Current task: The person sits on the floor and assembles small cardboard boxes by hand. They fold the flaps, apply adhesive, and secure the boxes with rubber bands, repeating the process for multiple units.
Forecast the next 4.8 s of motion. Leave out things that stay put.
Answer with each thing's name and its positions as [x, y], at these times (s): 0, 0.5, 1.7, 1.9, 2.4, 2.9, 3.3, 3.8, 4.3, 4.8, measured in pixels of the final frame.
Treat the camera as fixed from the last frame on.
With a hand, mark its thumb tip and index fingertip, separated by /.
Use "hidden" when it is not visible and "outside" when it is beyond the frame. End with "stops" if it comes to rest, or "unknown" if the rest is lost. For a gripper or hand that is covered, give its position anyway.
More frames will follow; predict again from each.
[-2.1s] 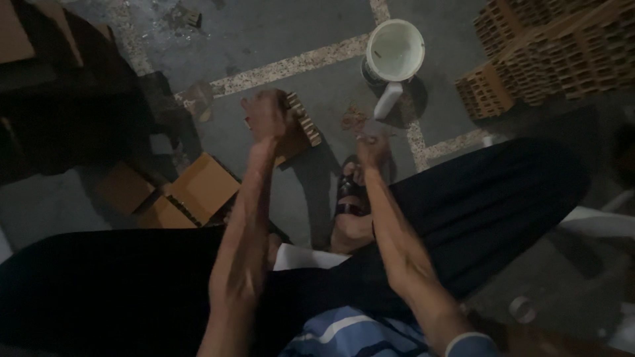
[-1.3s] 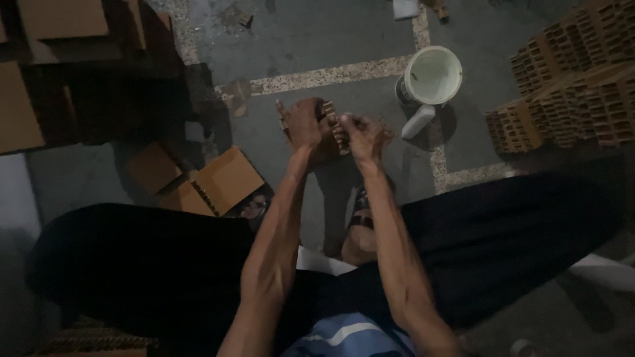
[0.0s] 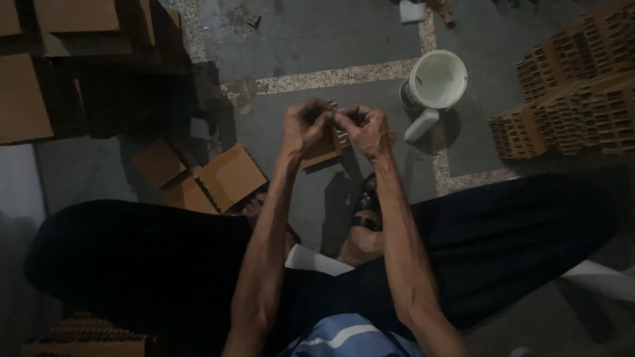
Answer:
folded honeycomb cardboard corner box: [319, 142] [319, 142] [322, 128] [325, 127] [328, 130] [319, 123] [291, 109] [317, 161] [313, 168] [313, 172]
thin rubber band: [332, 114] [313, 113] hidden hidden hidden hidden hidden [322, 154] [328, 155] [331, 161]
left hand: [330, 113]/[330, 108] [279, 125]/[277, 93] [336, 123]/[292, 97] [340, 122]/[297, 91] [339, 124]/[298, 92] [336, 132]/[303, 104] [322, 129]/[306, 111] [282, 138]/[294, 134] [295, 142]/[303, 135] [296, 148]/[301, 140]
right hand: [340, 114]/[338, 112] [342, 131]/[348, 108] [340, 136]/[340, 112] [345, 142]/[346, 119] [357, 143]/[349, 136] [347, 145]/[350, 139] [316, 144]/[322, 135] [498, 139]/[434, 71] [454, 167]/[397, 71] [449, 165]/[381, 75]

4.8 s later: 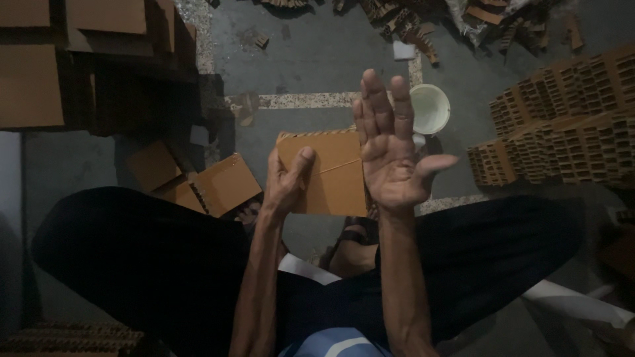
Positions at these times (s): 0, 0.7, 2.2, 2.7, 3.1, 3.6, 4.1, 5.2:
folded honeycomb cardboard corner box: [325, 173] [322, 172] [328, 174] [325, 172] [325, 165] [329, 160] [330, 161] [335, 174]
thin rubber band: [337, 167] [335, 166] [342, 164] [338, 163] [332, 159] [327, 160] [332, 161] [343, 185]
left hand: [308, 152]/[309, 147] [308, 150]/[312, 145] [310, 151]/[315, 149] [305, 151]/[311, 148] [296, 147]/[307, 143] [289, 145]/[307, 142] [295, 146]/[303, 139] [304, 148]/[312, 147]
right hand: [454, 161]/[397, 86] [439, 179]/[407, 96] [328, 232]/[365, 132] [326, 228]/[363, 130] [332, 210]/[358, 141] [333, 207]/[353, 163] [359, 209]/[368, 170] [376, 184]/[373, 178]

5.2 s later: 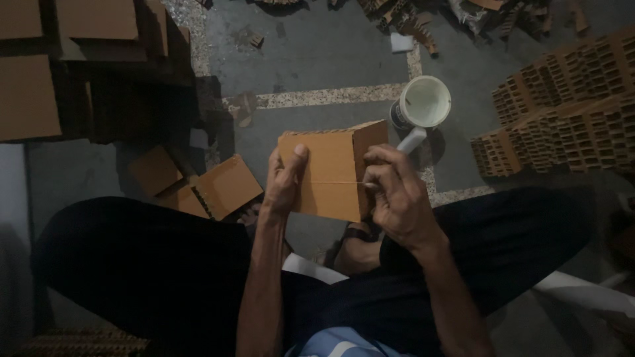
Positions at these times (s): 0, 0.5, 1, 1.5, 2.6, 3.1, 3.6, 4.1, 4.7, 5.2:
left hand: [301, 147]/[310, 145] [308, 149]/[317, 146] [318, 154]/[320, 152] [315, 152]/[316, 150] [312, 153]/[316, 153] [302, 150]/[312, 145] [300, 148]/[313, 144] [294, 146]/[310, 145] [292, 147]/[310, 143] [299, 150]/[312, 146]
right hand: [376, 181]/[373, 175] [361, 204]/[401, 137] [363, 190]/[402, 126] [360, 192]/[395, 128] [353, 194]/[386, 130] [376, 214]/[408, 135] [334, 229]/[358, 145] [342, 249]/[355, 172] [357, 258]/[358, 190] [402, 230]/[378, 171]

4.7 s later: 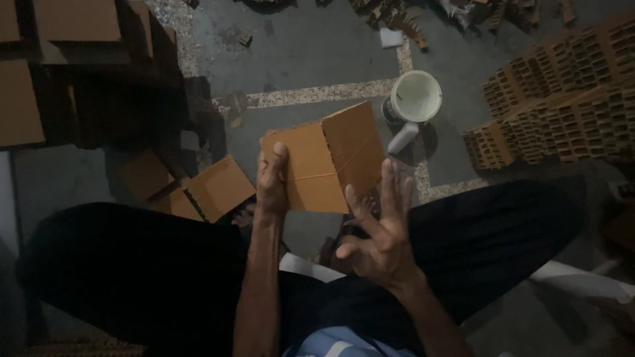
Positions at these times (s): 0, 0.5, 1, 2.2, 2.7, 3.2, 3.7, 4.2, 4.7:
folded honeycomb cardboard corner box: [323, 161] [327, 162] [322, 164] [328, 168] [332, 170] [328, 166] [317, 158] [313, 150] [310, 152]
thin rubber band: [331, 174] [335, 176] [332, 175] [337, 177] [339, 179] [330, 173] [322, 168] [320, 163] [313, 173]
left hand: [278, 146]/[297, 141] [285, 148]/[299, 144] [296, 148]/[301, 144] [304, 149]/[310, 147] [307, 151]/[316, 148] [293, 149]/[305, 146] [277, 144]/[291, 141] [263, 146]/[279, 137] [253, 151]/[275, 138]
right hand: [344, 255]/[345, 187] [386, 226]/[363, 167] [337, 206]/[352, 139] [355, 198]/[351, 130] [356, 189]/[355, 124] [379, 196]/[365, 126] [332, 231]/[342, 160] [348, 228]/[346, 174] [366, 203]/[363, 159]

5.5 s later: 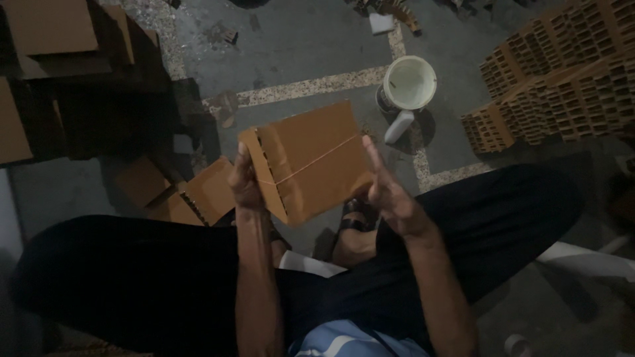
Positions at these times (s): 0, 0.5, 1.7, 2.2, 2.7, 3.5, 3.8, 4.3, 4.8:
folded honeycomb cardboard corner box: [306, 162] [304, 173] [308, 164] [313, 161] [318, 159] [318, 158] [314, 157] [316, 165] [313, 165]
thin rubber band: [310, 164] [310, 176] [314, 170] [321, 169] [327, 172] [327, 169] [322, 169] stops
left hand: [239, 147]/[266, 134] [236, 159]/[259, 144] [238, 156]/[261, 143] [249, 156]/[273, 141] [257, 155]/[276, 139] [254, 157]/[272, 136] [250, 155]/[270, 141] [251, 161]/[271, 148] [250, 161]/[271, 146]
right hand: [374, 184]/[375, 143] [369, 198]/[343, 165] [379, 184]/[353, 153] [369, 178]/[344, 161] [357, 186]/[341, 167] [336, 211]/[333, 186] [337, 200]/[330, 180] [363, 182]/[348, 161] [383, 170]/[346, 159]

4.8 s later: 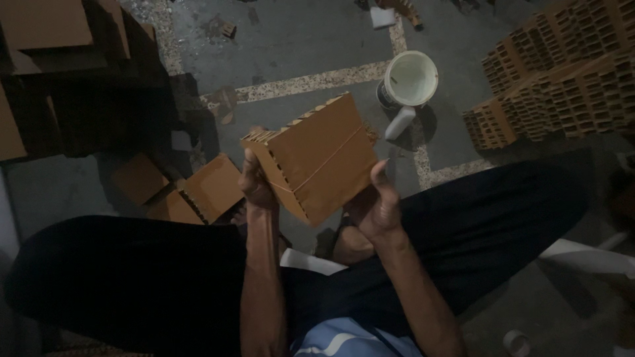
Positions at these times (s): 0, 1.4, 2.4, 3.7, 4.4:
folded honeycomb cardboard corner box: [313, 159] [314, 148] [321, 142] [560, 120] [300, 111]
flat three-panel cardboard blank: [180, 188] [180, 188] [180, 188] [202, 156] [287, 65]
thin rubber band: [321, 165] [293, 168] hidden hidden hidden
left hand: [248, 154]/[269, 139] [251, 140]/[273, 127] [285, 134]/[292, 139] [244, 146]/[258, 143] [328, 205]/[321, 210]
right hand: [384, 164]/[346, 152] [374, 152]/[346, 142] [334, 158]/[349, 151] [544, 131]/[523, 99] [346, 119]/[342, 111]

